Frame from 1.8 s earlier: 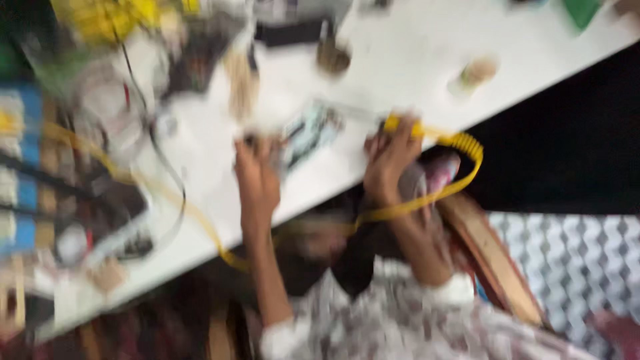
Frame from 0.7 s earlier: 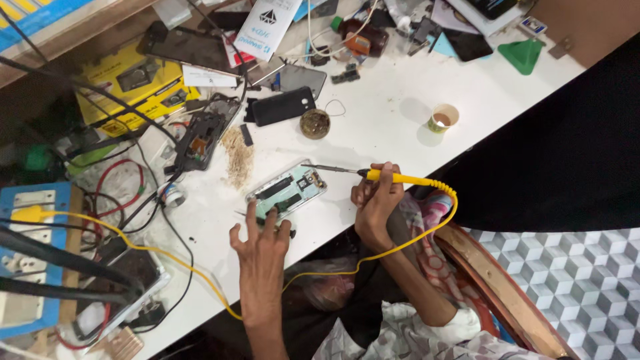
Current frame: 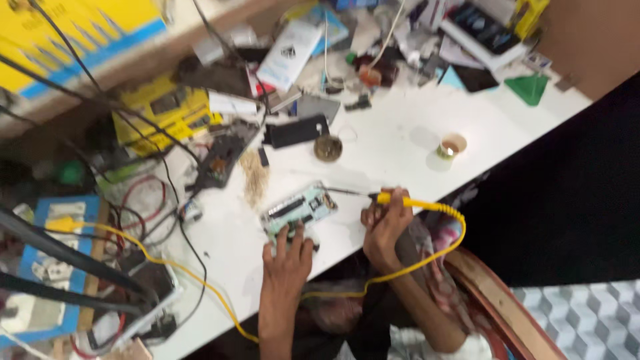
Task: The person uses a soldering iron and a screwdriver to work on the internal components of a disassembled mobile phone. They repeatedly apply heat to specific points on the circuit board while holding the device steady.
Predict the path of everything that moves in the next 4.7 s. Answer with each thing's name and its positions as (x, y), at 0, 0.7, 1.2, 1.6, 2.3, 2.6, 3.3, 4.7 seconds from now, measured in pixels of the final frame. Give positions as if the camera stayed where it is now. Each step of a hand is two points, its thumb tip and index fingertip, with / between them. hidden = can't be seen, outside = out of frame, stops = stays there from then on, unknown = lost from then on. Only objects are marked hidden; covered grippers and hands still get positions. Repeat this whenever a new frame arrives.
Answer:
yellow soldering iron: (392, 200) (397, 196) (388, 193) (385, 194) (382, 194) (386, 195) (382, 200) (374, 196)
small black and green screwdriver: (302, 243) (270, 255) (250, 238) (234, 231) (244, 247) (251, 245) (238, 252) (245, 247)
left hand: (305, 253)/(303, 244) (261, 264)/(273, 248) (257, 234)/(258, 230) (241, 230)/(246, 225) (245, 241)/(246, 241) (255, 241)/(252, 236) (239, 249)/(246, 247) (240, 246)/(250, 242)
right hand: (401, 191)/(386, 195) (407, 188)/(390, 192) (405, 186)/(384, 187) (399, 186)/(381, 188) (387, 183)/(381, 191) (391, 187)/(382, 190) (392, 187)/(381, 196) (377, 184)/(366, 196)

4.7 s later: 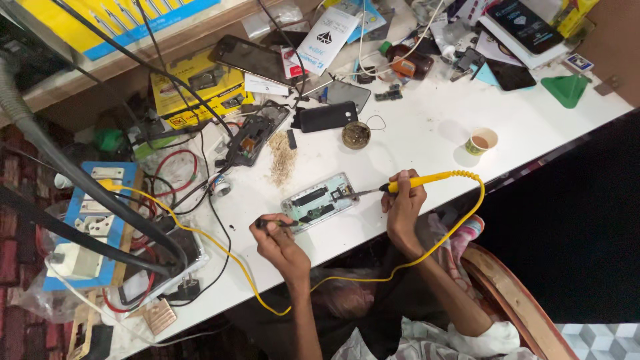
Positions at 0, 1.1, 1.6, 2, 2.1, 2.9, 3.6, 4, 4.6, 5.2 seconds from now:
small black and green screwdriver: (273, 223) (280, 213) (281, 220) (290, 217) (290, 219) (285, 212) (279, 215) (283, 215) (283, 213) (288, 214)
left hand: (269, 221)/(278, 219) (281, 212)/(286, 209) (280, 220)/(288, 217) (288, 217)/(295, 213) (290, 216)/(296, 213) (285, 213)/(287, 208) (274, 215)/(280, 215) (280, 215)/(286, 210) (283, 211)/(289, 209) (287, 212)/(293, 212)

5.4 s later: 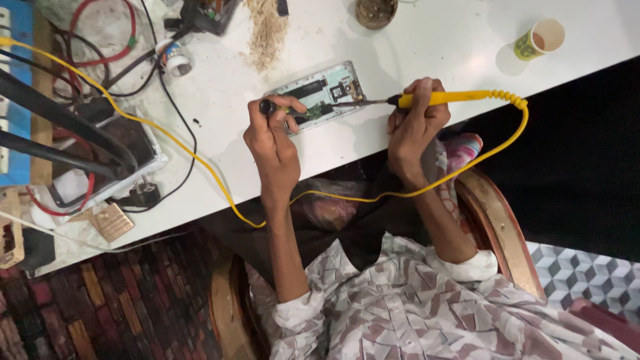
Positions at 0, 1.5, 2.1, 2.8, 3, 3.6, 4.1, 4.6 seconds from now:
yellow soldering iron: (415, 100) (417, 105) (415, 103) (416, 107) (413, 103) (420, 109) (419, 111) (416, 117)
right hand: (428, 80)/(410, 95) (429, 89)/(413, 101) (429, 86)/(410, 98) (422, 90)/(406, 101) (423, 87)/(408, 97) (434, 92)/(417, 102) (434, 94)/(416, 106) (423, 98)/(411, 113)

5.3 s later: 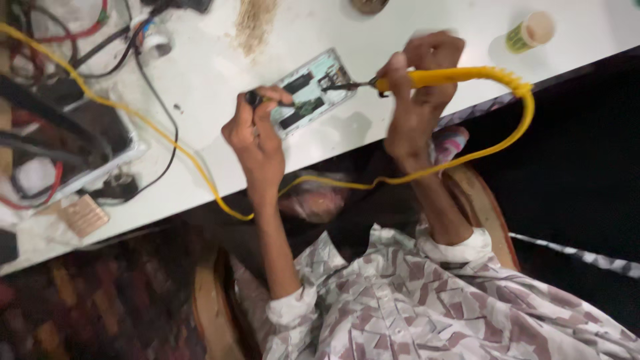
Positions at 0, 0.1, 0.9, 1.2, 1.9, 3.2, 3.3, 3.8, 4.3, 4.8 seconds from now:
yellow soldering iron: (405, 80) (445, 49) (447, 77) (431, 105) (431, 75) (426, 75) (431, 79) (425, 84) (407, 84) (395, 84)
small black and green screwdriver: (263, 99) (267, 97) (264, 91) (263, 92) (262, 83) (258, 77) (265, 79) (263, 79) (263, 74) (268, 85)
left hand: (265, 102)/(274, 100) (264, 99)/(276, 98) (260, 93)/(271, 93) (257, 91)/(271, 87) (257, 81)/(271, 82) (258, 77)/(272, 80) (259, 76)/(272, 77) (255, 76)/(270, 73) (256, 79)/(273, 75) (259, 80)/(278, 77)
right hand: (396, 59)/(397, 69) (439, 40)/(433, 51) (480, 41)/(461, 94) (513, 86)/(433, 79) (422, 74)/(423, 52) (442, 57)/(427, 74) (442, 60)/(426, 75) (438, 66)/(421, 81) (402, 68)/(397, 84) (377, 59)/(385, 85)

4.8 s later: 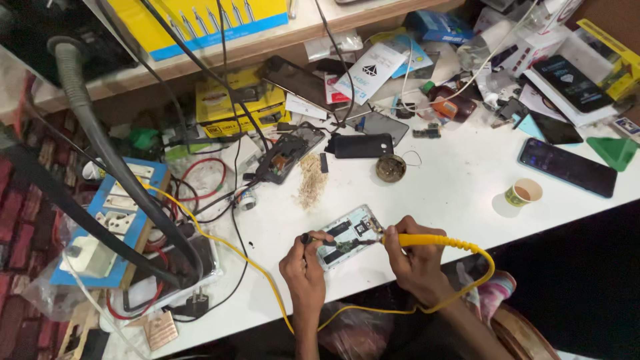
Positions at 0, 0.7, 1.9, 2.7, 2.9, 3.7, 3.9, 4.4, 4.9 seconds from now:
yellow soldering iron: (402, 239) (398, 247) (462, 204) (440, 185) (440, 185) (458, 234) (445, 242) (435, 244) (435, 243)
right hand: (387, 223)/(395, 240) (383, 232)/(391, 247) (465, 190)/(465, 199) (429, 178)/(434, 180) (427, 183)/(431, 181) (477, 225)/(453, 230) (464, 231)/(444, 238) (449, 233)/(434, 239) (448, 232)/(433, 239)

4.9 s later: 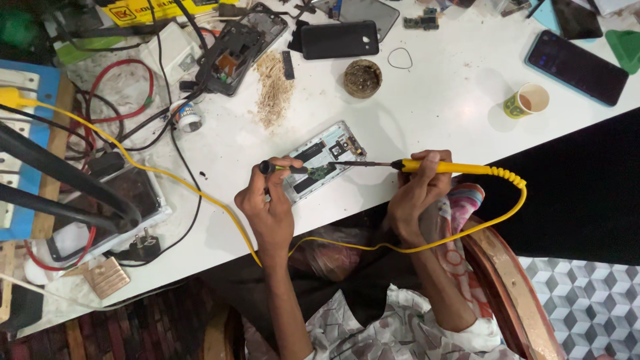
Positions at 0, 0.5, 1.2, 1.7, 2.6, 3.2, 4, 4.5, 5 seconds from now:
yellow soldering iron: (418, 166) (417, 169) (403, 159) (381, 152) (381, 180) (391, 171) (393, 153) (395, 175) (397, 186)
small black and green screwdriver: (279, 168) (278, 168) (291, 176) (292, 184) (281, 178) (288, 181) (263, 212) (262, 188) (269, 174)
left hand: (277, 168)/(284, 168) (276, 167)/(284, 168) (286, 171)/(292, 176) (285, 177)/(295, 175) (283, 176)/(288, 181) (285, 180)/(293, 180) (258, 211)/(267, 207) (259, 186)/(270, 187) (267, 174)/(279, 172)
right hand: (435, 154)/(416, 161) (438, 157)/(416, 164) (408, 139)/(397, 152) (365, 139)/(369, 149) (370, 160)/(373, 173) (376, 156)/(391, 178) (381, 137)/(393, 156) (384, 152)/(397, 177) (394, 169)/(389, 181)

